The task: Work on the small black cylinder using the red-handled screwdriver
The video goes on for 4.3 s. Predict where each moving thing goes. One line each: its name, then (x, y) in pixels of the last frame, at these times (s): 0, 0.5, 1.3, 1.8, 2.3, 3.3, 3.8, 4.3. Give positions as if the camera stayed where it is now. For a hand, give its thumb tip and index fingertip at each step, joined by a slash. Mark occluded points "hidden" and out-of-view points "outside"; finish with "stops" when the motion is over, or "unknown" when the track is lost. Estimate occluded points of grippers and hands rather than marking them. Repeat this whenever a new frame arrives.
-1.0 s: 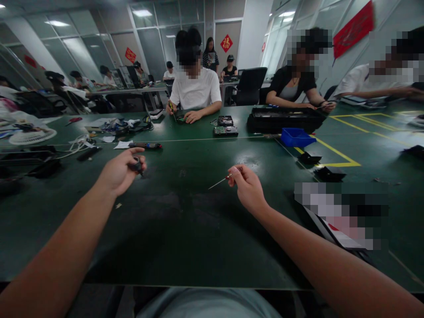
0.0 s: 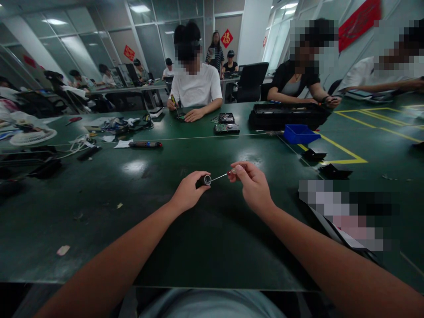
right hand: (236, 165)/(231, 167) (234, 166)/(231, 168) (228, 172)/(228, 175) (230, 170)/(224, 173) (238, 161)/(234, 168) (235, 167)/(233, 171) (238, 166)/(235, 169) (239, 165)/(236, 168)

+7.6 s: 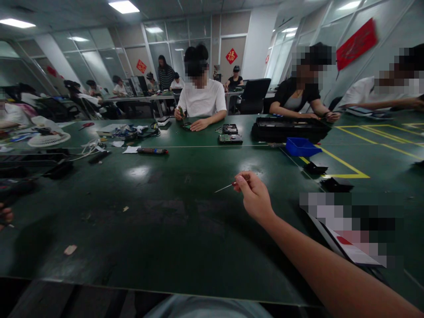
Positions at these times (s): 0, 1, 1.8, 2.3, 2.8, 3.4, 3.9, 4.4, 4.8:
small black cylinder: hidden hidden hidden (107, 178) (184, 176) (207, 192) (206, 188) stops
right hand: (238, 176)/(235, 181) (238, 176)/(235, 181) (237, 177)/(235, 181) (237, 177)/(235, 182) (239, 176)/(237, 180) (237, 176)/(235, 185) (235, 178)/(231, 179) (231, 179)/(237, 192) (227, 184)/(233, 191)

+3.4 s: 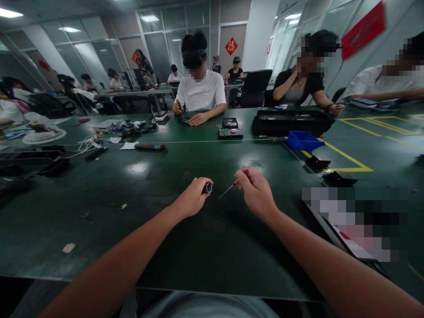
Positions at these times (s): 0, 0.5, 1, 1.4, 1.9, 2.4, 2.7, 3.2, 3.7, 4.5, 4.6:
right hand: (238, 171)/(236, 180) (235, 174)/(231, 174) (232, 174)/(238, 188) (227, 179)/(234, 187) (229, 182)/(225, 184) (230, 182)/(225, 179) (232, 178)/(229, 177) (240, 167)/(236, 175) (235, 173)/(231, 177) (229, 182)/(225, 182) (229, 184)/(225, 183)

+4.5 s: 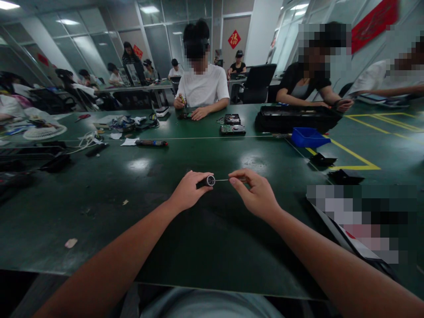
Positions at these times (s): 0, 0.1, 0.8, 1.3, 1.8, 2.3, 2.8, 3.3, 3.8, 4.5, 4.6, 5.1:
red-handled screwdriver: (231, 179) (231, 180) (232, 182) (235, 176) (233, 175) (232, 176) (231, 181) (229, 180) (231, 181) (235, 176) (236, 175) (238, 167)
small round metal insert: hidden hidden hidden hidden hidden hidden hidden hidden hidden hidden (215, 183) (229, 193)
left hand: (212, 187)/(214, 176) (211, 186)/(213, 175) (211, 188)/(213, 176) (211, 187)/(215, 176) (212, 187)/(215, 175) (212, 187)/(214, 176) (212, 188)/(214, 177) (209, 185)/(212, 174) (211, 187)/(214, 175) (210, 183)/(215, 172) (209, 183)/(213, 172) (207, 179)/(209, 166)
right hand: (232, 179)/(228, 179) (231, 181)/(227, 181) (236, 175)/(231, 179) (240, 165)/(237, 173) (238, 168)/(235, 171) (235, 170)/(233, 174) (229, 175)/(236, 185) (229, 181)/(226, 181) (234, 177)/(226, 176) (243, 164)/(239, 172) (244, 163)/(240, 171) (246, 164)/(241, 164)

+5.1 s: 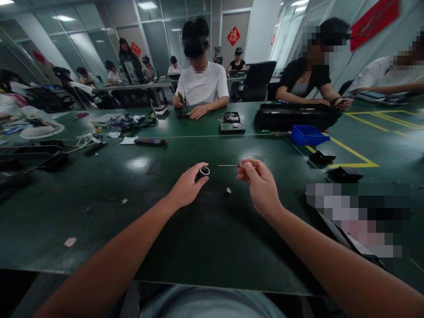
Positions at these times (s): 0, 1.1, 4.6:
left hand: (206, 177)/(208, 164) (229, 192)/(229, 186) (68, 164)/(68, 158)
right hand: (246, 162)/(241, 163) (244, 164)/(240, 163) (238, 166)/(234, 170)

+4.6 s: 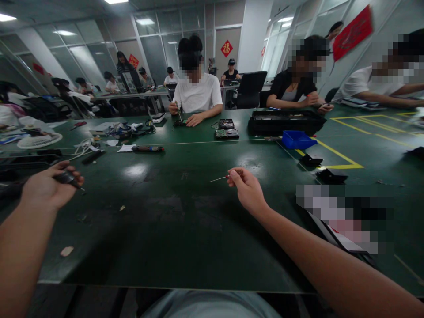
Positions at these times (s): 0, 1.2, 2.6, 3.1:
small black cylinder: (68, 178) (204, 184) stops
left hand: (67, 173)/(67, 167) (209, 192)/(212, 180) stops
right hand: (231, 171)/(228, 174) (229, 171)/(229, 182) (221, 181)/(231, 191) (222, 186)/(220, 183)

